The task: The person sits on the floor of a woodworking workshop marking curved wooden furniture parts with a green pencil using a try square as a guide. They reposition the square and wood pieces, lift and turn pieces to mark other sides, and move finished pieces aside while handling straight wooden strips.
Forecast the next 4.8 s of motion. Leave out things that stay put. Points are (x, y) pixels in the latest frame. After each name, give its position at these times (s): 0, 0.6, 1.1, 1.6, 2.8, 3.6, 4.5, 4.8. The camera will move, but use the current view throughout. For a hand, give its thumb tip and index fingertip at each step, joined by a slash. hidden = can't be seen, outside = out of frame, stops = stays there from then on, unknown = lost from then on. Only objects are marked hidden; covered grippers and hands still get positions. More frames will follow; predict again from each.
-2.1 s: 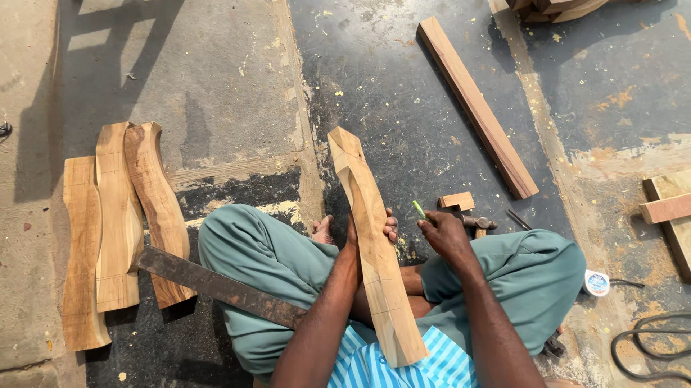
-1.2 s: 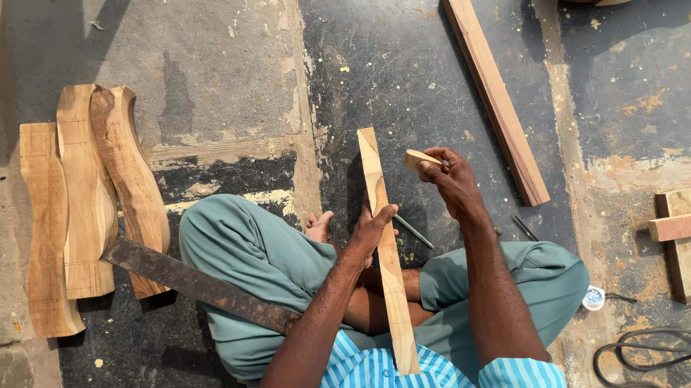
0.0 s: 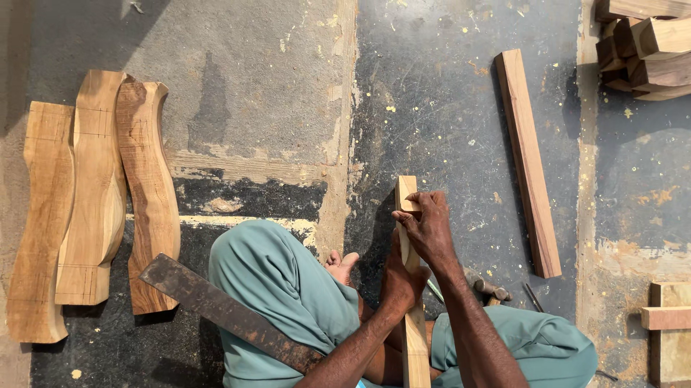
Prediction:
pale curved wooden leg with rippled grain: (413, 296) (414, 298) (416, 295) (409, 238) (411, 221) (409, 197) (431, 211) (379, 242)
small L-shaped wooden marking gauge: (410, 202) (410, 189) (475, 297) (450, 322) (419, 302) (458, 267) hidden hidden
left hand: (428, 271)/(393, 228) (432, 274)/(395, 231) (429, 248)/(406, 227) (390, 283)/(407, 286) (396, 261)/(378, 243) (398, 277)/(401, 281) (406, 271)/(398, 236) (342, 276)/(377, 242)
right hand: (391, 204)/(407, 190) (392, 203)/(410, 187) (471, 298)/(467, 292) (445, 325)/(442, 312) (402, 305)/(418, 289) (461, 275)/(457, 252) (451, 334)/(441, 279) (446, 313)/(440, 253)

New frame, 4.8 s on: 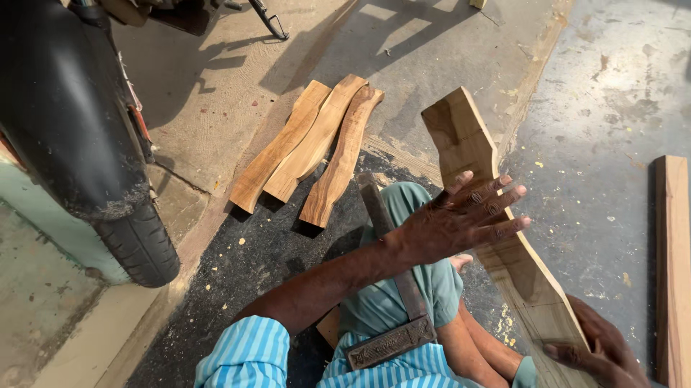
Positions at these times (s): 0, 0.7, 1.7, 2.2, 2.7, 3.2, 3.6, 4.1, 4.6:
pale curved wooden leg with rippled grain: (505, 248) (283, 133) (280, 146) (280, 146) (281, 136) (285, 146) (282, 146) hidden hidden
dark-streaked curved wooden leg: (343, 157) (343, 157) (329, 138) (322, 136) (316, 144) stops
left hand: (465, 259)/(518, 226) (302, 154)/(269, 128) (327, 179)/(316, 150) (318, 180)/(320, 155) (267, 135)/(239, 134) (300, 167)/(261, 147) (294, 157)/(268, 138) (552, 248)/(548, 230) (524, 260)/(509, 261)
right hand: (548, 344)/(552, 298) (461, 268)/(461, 244) (449, 259)/(448, 244) (445, 259)/(443, 248) (443, 261)/(439, 253) (439, 261)/(435, 256) (538, 339)/(529, 333) (690, 333)/outside outside

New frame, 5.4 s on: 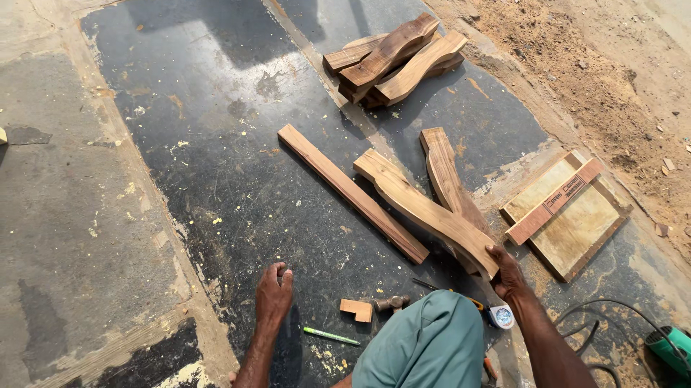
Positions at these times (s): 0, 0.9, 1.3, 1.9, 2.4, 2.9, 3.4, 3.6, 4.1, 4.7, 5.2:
metal try square: outside outside outside outside outside outside outside (181, 356) (243, 281) (242, 271) (240, 268)
light curved wooden leg with knotted end: (426, 213) (389, 198) (297, 249) (221, 267) (239, 285) (221, 262) (222, 269) stops
left hand: (289, 270)/(283, 264) (268, 307)/(265, 292) (281, 275)/(244, 245) (301, 280)/(316, 258) (276, 312)/(255, 305) (234, 304)/(227, 290) outside outside (267, 350)/(279, 322) (269, 348)/(278, 304) (263, 355)/(277, 306)
right hand: (485, 241)/(479, 242) (431, 251)/(440, 211) (367, 310)/(366, 261) (353, 295)/(344, 268) (319, 315)/(323, 297) (291, 332)/(292, 315) outside outside (276, 332)/(283, 323) (280, 322)/(280, 303) (278, 327)/(281, 303)

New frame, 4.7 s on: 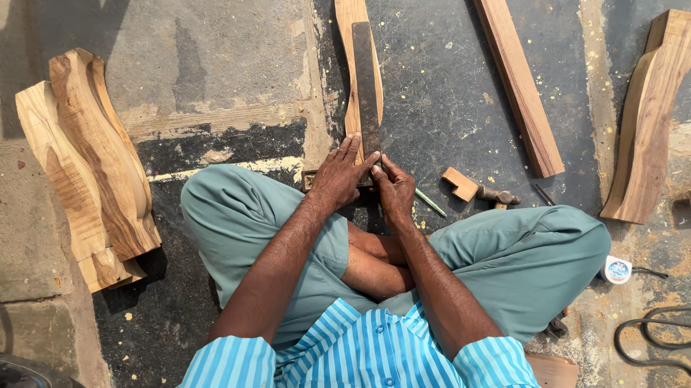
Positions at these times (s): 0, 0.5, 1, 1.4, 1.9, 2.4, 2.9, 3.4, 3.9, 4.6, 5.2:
metal try square: (366, 97) (364, 92) (301, 62) (168, 24) outside (15, 2) (250, 300) (143, 327) (117, 332) (87, 307) (141, 322)
light curved wooden leg with knotted end: (362, 70) (362, 70) (362, 70) (375, 70) (385, 52) (419, 242) (336, 304) (305, 314) (298, 314) (280, 305) (290, 304)
left hand: (353, 188)/(378, 152) (345, 190)/(375, 155) (302, 136)/(296, 101) (265, 120)/(231, 84) (369, 48)/outside outside (217, 227)/(199, 203) (245, 261)/(230, 234) (240, 264)/(224, 244) (243, 277)/(220, 248) (231, 245)/(216, 232)
right hand: (374, 168)/(380, 153) (370, 172)/(380, 154) (365, 166)/(399, 145) (368, 166)/(406, 135) (367, 78)/(385, 22) (385, 186)/(383, 142) (309, 253)/(300, 239) (297, 282)/(277, 247) (297, 285)/(277, 253) (291, 283)/(272, 252) (293, 276)/(279, 246)

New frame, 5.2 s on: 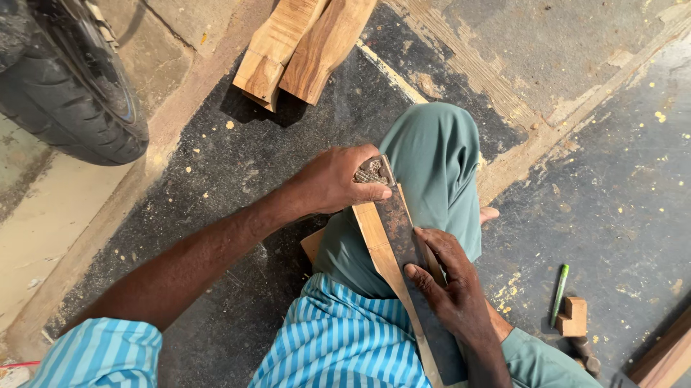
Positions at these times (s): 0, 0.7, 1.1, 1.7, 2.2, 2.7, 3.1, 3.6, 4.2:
green pencil: (559, 294) (559, 294) (559, 294) (559, 294) (559, 294) (558, 293) (577, 248) (447, 222) (445, 224)
metal try square: (410, 264) (402, 259) (397, 257) (396, 255) (413, 272) (421, 269) (425, 270) stops
light curved wooden leg with knotted end: (408, 302) (406, 302) (398, 303) (402, 304) (417, 299) (426, 296) (432, 302) (433, 296) (431, 295)
right hand: (407, 269)/(415, 233) (411, 269)/(408, 240) (407, 268)/(402, 240) (406, 262)/(401, 226) (551, 273)/(564, 271) (557, 281)/(562, 290) (593, 260)/(581, 241) (443, 226)/(441, 205) (443, 233)/(439, 213)

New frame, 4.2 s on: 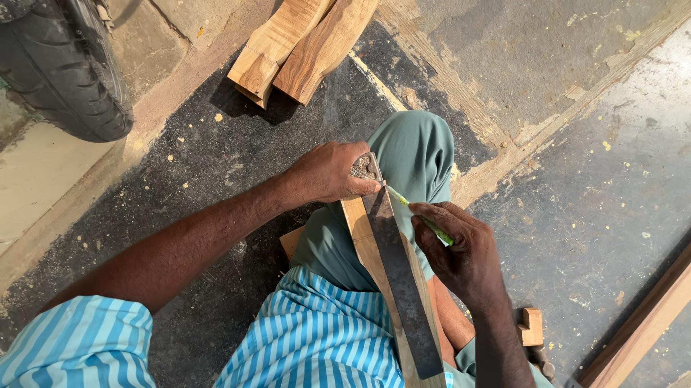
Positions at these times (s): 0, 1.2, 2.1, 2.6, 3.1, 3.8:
green pencil: (420, 216) (440, 203) (443, 316) (512, 321) (513, 291) (508, 310)
small L-shaped wooden marking gauge: (531, 327) (531, 327) (531, 327) (531, 327) (531, 327) (533, 241)
metal try square: (399, 269) (399, 268) (252, 207) (248, 186) (266, 190) (266, 190)
light curved wooden leg with knotted end: (402, 296) (400, 299) (396, 296) (440, 323) (432, 308) (439, 313)
left hand: (374, 190)/(355, 164) (376, 191)/(358, 165) (203, 173)/(212, 195) (215, 149)/(206, 155) (481, 243)/(456, 203) (465, 225)/(452, 208)
right hand: (417, 230)/(414, 212) (430, 210)/(426, 195) (412, 314)/(409, 299) (479, 297)/(462, 299) (487, 285)/(491, 285) (514, 248)/(522, 233)

